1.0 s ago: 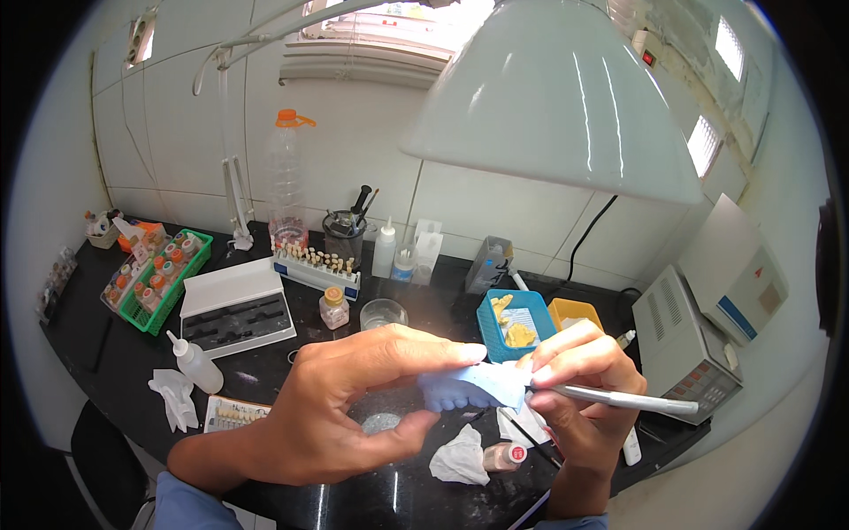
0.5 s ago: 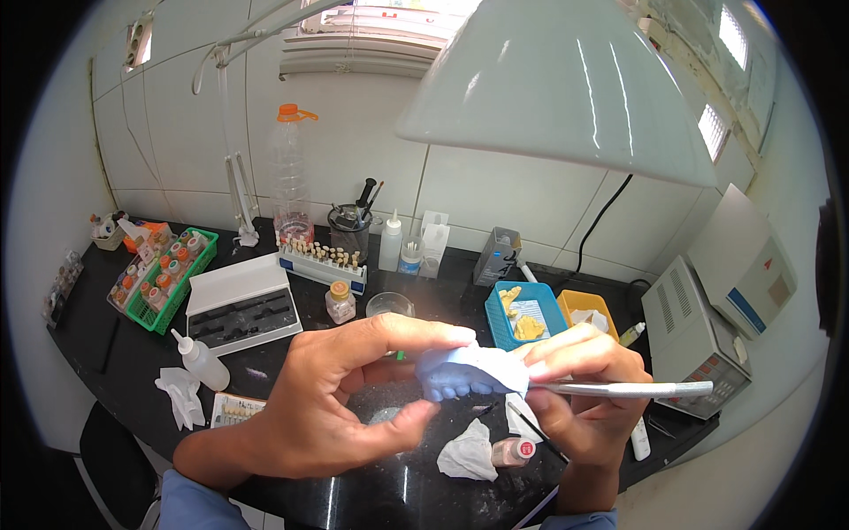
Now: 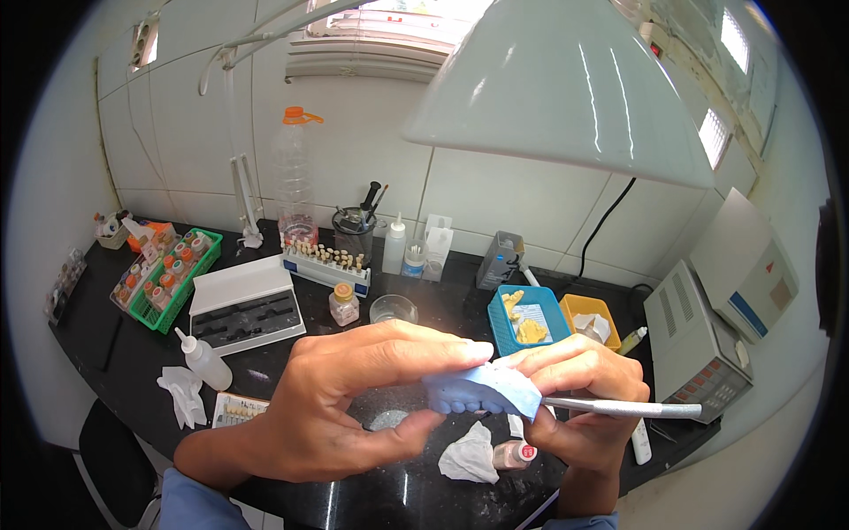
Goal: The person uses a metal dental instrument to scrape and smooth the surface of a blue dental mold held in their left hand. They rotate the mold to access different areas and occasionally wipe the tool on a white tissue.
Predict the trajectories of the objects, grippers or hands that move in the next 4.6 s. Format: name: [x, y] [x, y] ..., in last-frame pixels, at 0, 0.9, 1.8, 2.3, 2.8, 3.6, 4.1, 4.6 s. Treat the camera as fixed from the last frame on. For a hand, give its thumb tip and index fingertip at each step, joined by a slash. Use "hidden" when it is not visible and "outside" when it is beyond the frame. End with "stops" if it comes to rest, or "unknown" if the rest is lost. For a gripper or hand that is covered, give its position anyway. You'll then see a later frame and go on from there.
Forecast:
blue dental mold: [482, 392] [490, 402] [491, 401] [492, 404] [491, 406] [491, 404] [489, 400] [492, 396]
silver metal dental instrument: [614, 407] [620, 410] [625, 405] [626, 406] [624, 414] [624, 412] [627, 409] [633, 405]
left hand: [432, 420]/[473, 356] [437, 430]/[479, 370] [447, 433]/[479, 370] [445, 436]/[477, 372] unknown
right hand: [509, 398]/[522, 387] [509, 405]/[519, 392] [513, 400]/[528, 389] [516, 403]/[530, 392] [512, 404]/[524, 395] [504, 409]/[530, 394] [511, 400]/[531, 391] [518, 396]/[540, 388]

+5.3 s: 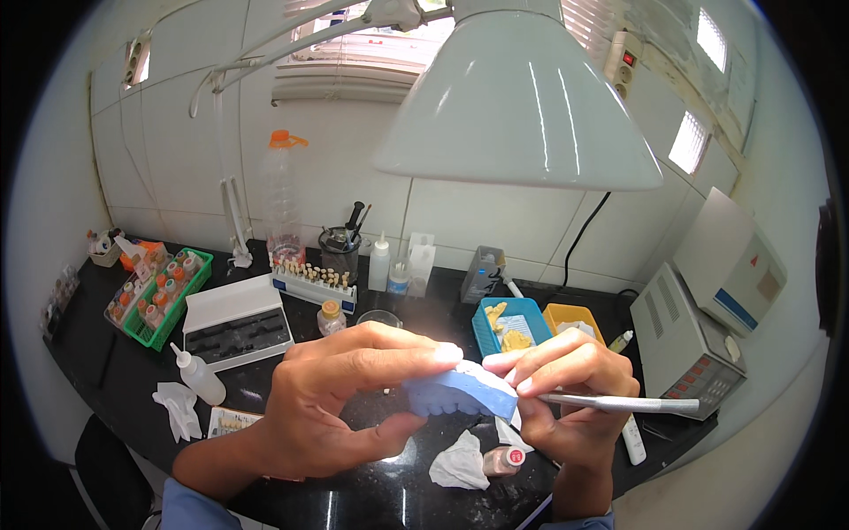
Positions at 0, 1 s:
blue dental mold: [460, 391] [467, 407]
left hand: [424, 426]/[444, 364] [422, 430]/[457, 375]
right hand: [505, 397]/[524, 386] [490, 406]/[503, 394]

